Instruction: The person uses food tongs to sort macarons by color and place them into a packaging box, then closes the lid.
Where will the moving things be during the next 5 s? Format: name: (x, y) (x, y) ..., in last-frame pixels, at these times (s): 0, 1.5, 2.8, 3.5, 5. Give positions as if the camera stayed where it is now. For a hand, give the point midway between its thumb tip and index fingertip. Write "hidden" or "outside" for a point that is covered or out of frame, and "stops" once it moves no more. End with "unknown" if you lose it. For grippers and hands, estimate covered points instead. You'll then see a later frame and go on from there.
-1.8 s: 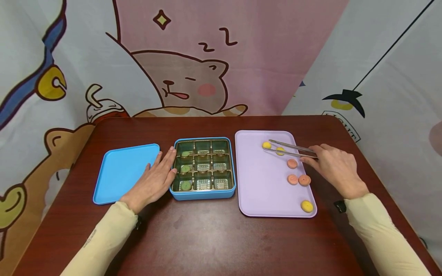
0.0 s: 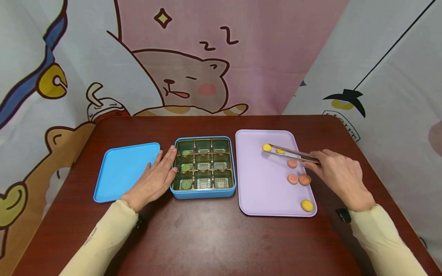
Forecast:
metal food tongs: (300, 156) (275, 169) (244, 177) (237, 177) (293, 163)
yellow macaron: (267, 147) (239, 162) (208, 177) (202, 180) (202, 184)
right hand: (313, 163) (290, 174) (258, 180) (251, 177) (309, 172)

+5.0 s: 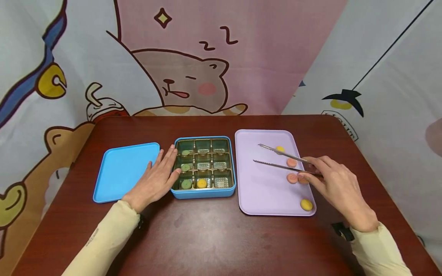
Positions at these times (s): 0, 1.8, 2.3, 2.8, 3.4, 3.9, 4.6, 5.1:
metal food tongs: (292, 163) (311, 160) (311, 160) (310, 160) (310, 160) (310, 160) (309, 160) (305, 161)
right hand: (308, 171) (326, 167) (326, 168) (326, 167) (325, 167) (325, 167) (323, 168) (316, 168)

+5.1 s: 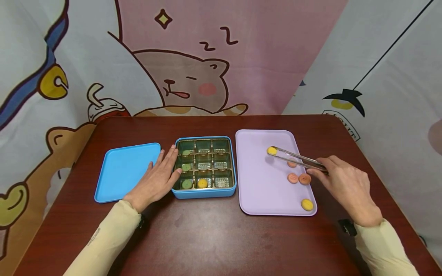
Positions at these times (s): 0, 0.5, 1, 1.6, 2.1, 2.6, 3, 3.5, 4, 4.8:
metal food tongs: (306, 161) (296, 162) (284, 163) (269, 163) (253, 162) (242, 161) (238, 159) (234, 160) (237, 159) (290, 148)
yellow macaron: (272, 151) (262, 153) (249, 155) (234, 157) (218, 158) (208, 159) (204, 159) (202, 161) (203, 166) (203, 166)
right hand: (317, 168) (311, 170) (297, 168) (283, 166) (267, 165) (255, 163) (250, 162) (245, 162) (250, 162) (307, 159)

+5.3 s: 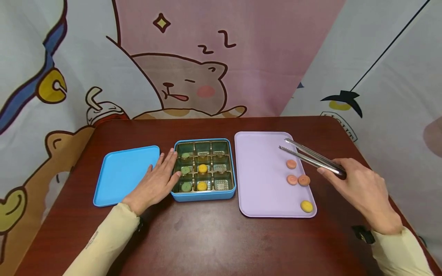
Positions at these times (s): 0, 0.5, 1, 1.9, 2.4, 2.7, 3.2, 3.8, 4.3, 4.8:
metal food tongs: (316, 159) (327, 170) (343, 190) (345, 201) (318, 190) (318, 192) (318, 193) (313, 185) (302, 177) (291, 169)
yellow macaron: (307, 206) (307, 206) (307, 206) (306, 204) (280, 191) (278, 190) (279, 192) (275, 182) (265, 174) (254, 166)
right hand: (332, 168) (346, 179) (357, 196) (359, 205) (331, 194) (331, 195) (332, 197) (326, 190) (315, 180) (304, 171)

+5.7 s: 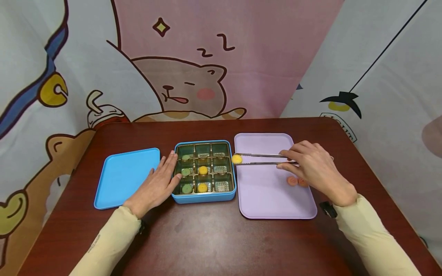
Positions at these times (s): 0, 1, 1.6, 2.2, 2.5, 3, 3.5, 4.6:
metal food tongs: (273, 159) (241, 147) (231, 146) (229, 148) (233, 147) (275, 141) (301, 154) (326, 173)
yellow macaron: (237, 159) (208, 148) (202, 149) (201, 152) (202, 156) stops
right hand: (283, 162) (252, 149) (241, 149) (240, 151) (244, 150) (289, 148) (316, 163) (342, 182)

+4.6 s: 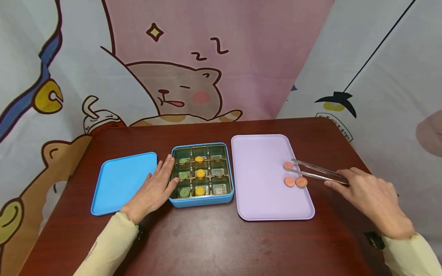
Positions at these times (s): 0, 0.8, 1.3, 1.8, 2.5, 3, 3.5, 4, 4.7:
metal food tongs: (322, 172) (319, 176) (319, 175) (314, 172) (302, 172) (293, 174) (285, 176) (276, 179) (266, 182)
pink macaron: (289, 166) (286, 168) (286, 167) (280, 163) (266, 164) (256, 166) (247, 169) (238, 174) (227, 180)
right hand: (338, 181) (334, 183) (333, 182) (329, 179) (316, 179) (307, 180) (300, 181) (291, 186) (278, 186)

